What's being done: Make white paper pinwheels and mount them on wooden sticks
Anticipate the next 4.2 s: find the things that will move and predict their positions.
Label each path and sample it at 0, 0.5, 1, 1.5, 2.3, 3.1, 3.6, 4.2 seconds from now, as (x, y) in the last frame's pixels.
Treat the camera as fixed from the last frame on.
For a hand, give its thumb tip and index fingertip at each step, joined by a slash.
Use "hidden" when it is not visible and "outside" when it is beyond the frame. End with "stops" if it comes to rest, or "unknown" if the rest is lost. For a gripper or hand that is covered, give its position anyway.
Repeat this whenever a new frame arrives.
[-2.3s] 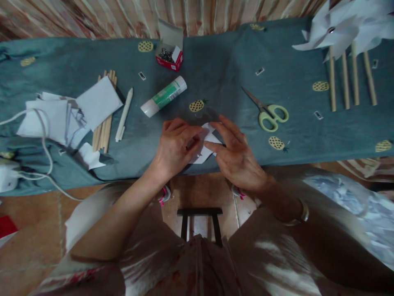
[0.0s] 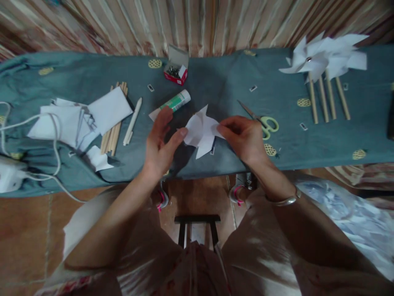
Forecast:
white folded paper pinwheel head: (202, 132) (205, 108) (193, 117) (201, 128) (202, 134) stops
left hand: (187, 130)/(175, 111) (195, 129)/(195, 127) (194, 121)/(188, 117) (203, 131)/(199, 126) (206, 137)/(203, 135) (208, 139)/(203, 141) (208, 140)/(203, 138) (208, 140)/(204, 137)
right hand: (216, 128)/(218, 131) (219, 121)/(223, 121) (216, 128)/(217, 123) (227, 140)/(221, 132) (222, 150)/(219, 150) (213, 142)/(211, 145) (216, 139)/(215, 143) (215, 139)/(215, 141)

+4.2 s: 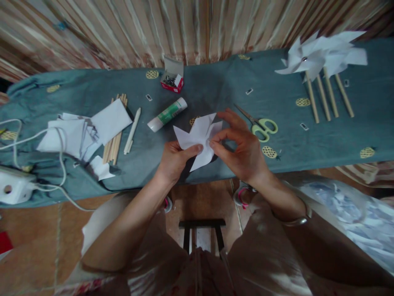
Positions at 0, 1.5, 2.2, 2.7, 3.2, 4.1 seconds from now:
white folded paper pinwheel head: (199, 141) (202, 139) (208, 140) (207, 139) stops
left hand: (205, 147)/(201, 143) (206, 143)/(204, 142) (214, 145)/(209, 147) (213, 146)/(210, 147) (216, 146)/(209, 148) (212, 145)/(210, 146)
right hand: (212, 145)/(211, 147) (225, 153)/(221, 144) (216, 148)/(217, 148) (214, 147)/(215, 149) (213, 148)/(213, 149) (210, 148)/(212, 150)

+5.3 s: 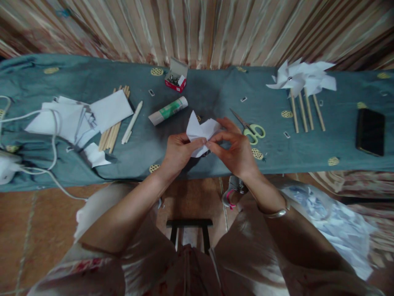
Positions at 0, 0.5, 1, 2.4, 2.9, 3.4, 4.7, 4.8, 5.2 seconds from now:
white folded paper pinwheel head: (202, 133) (202, 133) (202, 136) (207, 144) (207, 143) (207, 143) (207, 142) (207, 142) (204, 143)
left hand: (210, 139)/(204, 144) (203, 138)/(203, 136) (205, 140)/(204, 138) (213, 149)/(208, 151) stops
right hand: (206, 143)/(208, 146) (237, 120)/(236, 123) (213, 136)/(211, 141) (214, 150)/(212, 150) (215, 152)/(213, 153) (215, 151)/(212, 153) (216, 149)/(209, 149) (216, 148)/(211, 151) (208, 151)/(205, 147)

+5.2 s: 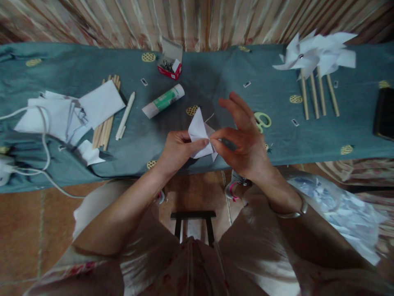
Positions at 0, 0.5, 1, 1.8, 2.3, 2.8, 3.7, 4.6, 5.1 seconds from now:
left hand: (212, 142)/(206, 144) (212, 143)/(206, 143) (214, 141)/(207, 142) (204, 134)/(200, 138) (208, 139)/(204, 142) (210, 140)/(205, 140) (211, 144)/(203, 145) (204, 140)/(203, 139) (206, 138)/(202, 136)
right hand: (208, 144)/(204, 139) (214, 139)/(209, 142) (211, 139)/(202, 138) (224, 121)/(234, 105) (206, 137)/(215, 117) (203, 138)/(214, 117) (205, 138)/(212, 123) (231, 113)/(231, 115) (206, 129)/(212, 130)

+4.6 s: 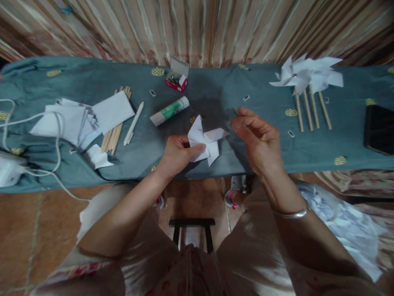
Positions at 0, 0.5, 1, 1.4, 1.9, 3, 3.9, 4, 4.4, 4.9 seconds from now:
right hand: (232, 125)/(232, 126) (209, 138)/(215, 139) (208, 137)/(214, 140) (205, 139)/(212, 142) (207, 140)/(213, 143) (206, 139)/(212, 144) (206, 140)/(211, 143) (205, 140)/(211, 143) (204, 140)/(211, 145) (208, 138)/(213, 142)

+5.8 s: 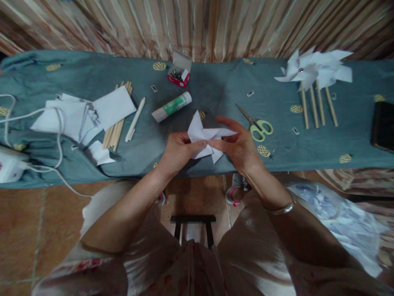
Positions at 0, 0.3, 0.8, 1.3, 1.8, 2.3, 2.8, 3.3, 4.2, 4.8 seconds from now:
white folded paper pinwheel head: (207, 138) (207, 139) (205, 140) (204, 142) (203, 143) (205, 137) (205, 138) (207, 140) (206, 135) (194, 125)
left hand: (208, 144)/(207, 143) (210, 145)/(208, 146) (209, 144)/(206, 147) (206, 145)/(203, 148) (205, 147)/(202, 150) (207, 140)/(202, 141) (208, 142)/(204, 142) (212, 145)/(207, 145) (210, 138)/(204, 139) (197, 126)/(193, 129)
right hand: (206, 141)/(215, 120) (205, 142)/(214, 120) (209, 143)/(215, 122) (209, 144)/(211, 129) (207, 146)/(209, 132) (208, 138)/(213, 138) (204, 142)/(211, 144) (204, 140)/(207, 143) (203, 141)/(207, 143) (212, 127)/(207, 129)

